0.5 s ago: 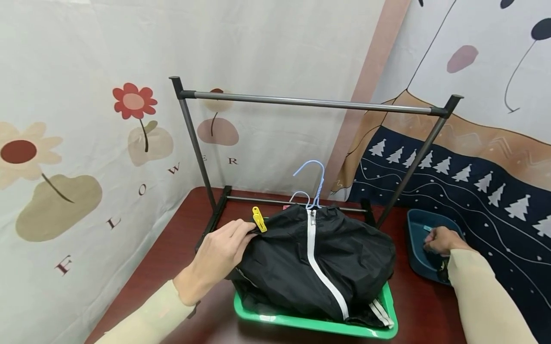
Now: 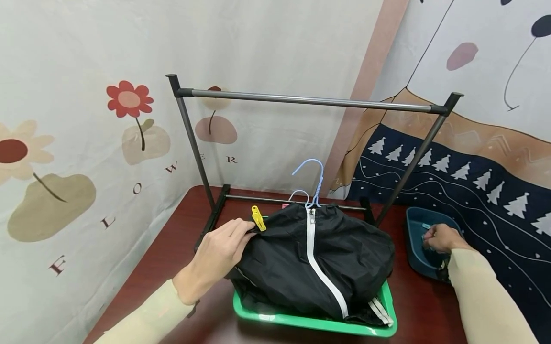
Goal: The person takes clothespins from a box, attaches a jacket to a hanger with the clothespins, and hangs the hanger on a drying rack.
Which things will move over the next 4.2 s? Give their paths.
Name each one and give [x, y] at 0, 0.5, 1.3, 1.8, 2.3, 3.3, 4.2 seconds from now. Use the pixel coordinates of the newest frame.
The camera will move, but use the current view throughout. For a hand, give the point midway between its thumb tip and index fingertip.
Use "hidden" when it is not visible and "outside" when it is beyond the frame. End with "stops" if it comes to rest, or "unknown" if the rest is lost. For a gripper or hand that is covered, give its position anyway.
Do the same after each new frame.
light blue clothespin: hidden [423, 230] [422, 226] [419, 219] [410, 209] [386, 210] [380, 210]
right hand: [420, 243] [418, 232] [418, 226] [414, 222] [403, 209] [382, 210] [378, 207]

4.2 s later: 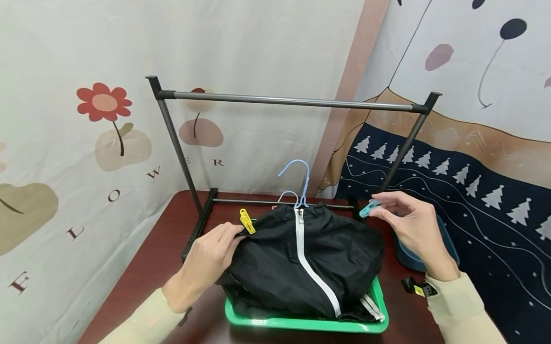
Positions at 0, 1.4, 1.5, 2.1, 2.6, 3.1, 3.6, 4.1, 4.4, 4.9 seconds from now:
light blue clothespin: [368, 208] [349, 211] [348, 214] [344, 218] [342, 220] [341, 218] [342, 217] stops
right hand: [366, 206] [349, 203] [348, 204] [342, 207] [338, 210] [336, 208] [335, 207] [340, 208] [343, 211] [350, 217]

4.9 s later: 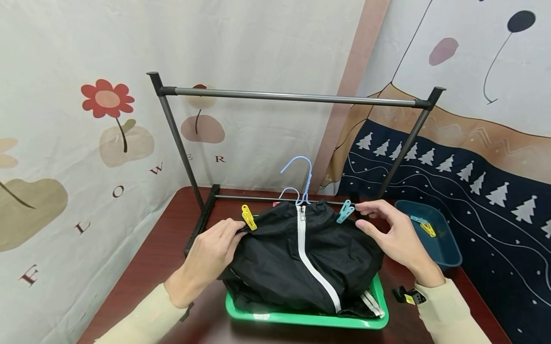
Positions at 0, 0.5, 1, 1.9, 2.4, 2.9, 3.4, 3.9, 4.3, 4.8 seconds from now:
light blue clothespin: [345, 211] [345, 211] [345, 211] [348, 213] [352, 211] [358, 210] [360, 209] stops
left hand: [237, 231] [237, 230] [237, 230] [239, 227] [229, 220] [206, 227] [208, 241] [221, 255] [227, 260] [226, 259]
right hand: [351, 214] [349, 221] [345, 227] [349, 232] [353, 231] [357, 229] [360, 228] stops

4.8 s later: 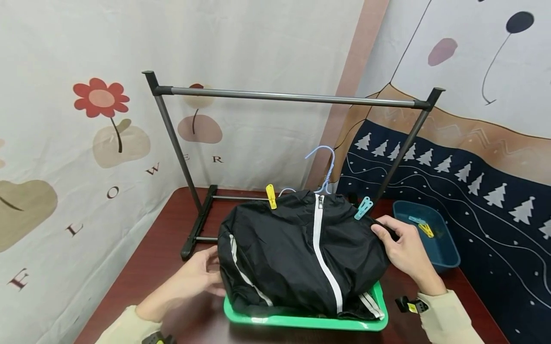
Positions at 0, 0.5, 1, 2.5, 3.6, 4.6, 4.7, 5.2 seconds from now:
black jacket on blue hanger: [307, 252] [308, 249] [301, 246] [289, 237] [294, 230] [301, 229] stops
light blue clothespin: [363, 207] [368, 205] [369, 202] [368, 198] [375, 192] [377, 190] [376, 191] [372, 194]
green plastic basket with pink garment: [305, 285] [293, 282] [271, 281] [226, 272] stops
left hand: [225, 261] [213, 263] [196, 256] [148, 256] [199, 238] [270, 280] [269, 277] [260, 270]
right hand: [364, 229] [368, 226] [368, 224] [364, 220] [371, 213] [373, 212] [373, 213] [370, 216]

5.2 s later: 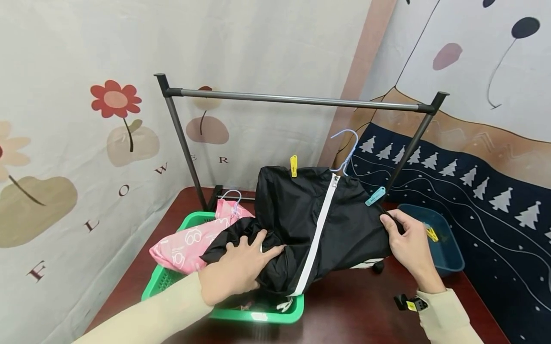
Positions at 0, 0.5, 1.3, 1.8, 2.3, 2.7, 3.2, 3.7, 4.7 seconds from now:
black jacket on blue hanger: [306, 230] [303, 232] [306, 234] [306, 234] [305, 235] [307, 235] [307, 235] [313, 227] [345, 204]
light blue clothespin: [375, 196] [370, 198] [373, 198] [372, 199] [371, 199] [372, 199] [372, 199] [373, 199] [399, 185]
left hand: [264, 268] [260, 257] [275, 277] [278, 280] [266, 268] [278, 279] [267, 268] [261, 243] [310, 203]
right hand: [373, 217] [370, 220] [371, 219] [371, 219] [370, 220] [371, 220] [371, 221] [371, 221] [396, 207]

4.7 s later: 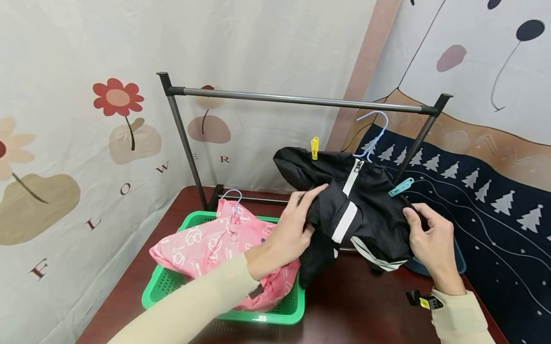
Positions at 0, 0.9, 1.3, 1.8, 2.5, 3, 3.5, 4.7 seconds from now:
black jacket on blue hanger: [347, 205] [352, 191] [352, 193] [352, 196] [349, 200] stops
light blue clothespin: [401, 186] [406, 175] [412, 177] [413, 180] [410, 184] stops
left hand: [311, 203] [316, 199] [302, 199] [297, 201] [275, 193] [243, 172] [206, 155] [181, 146]
right hand: [398, 209] [404, 196] [409, 198] [412, 202] [409, 204] [407, 206] stops

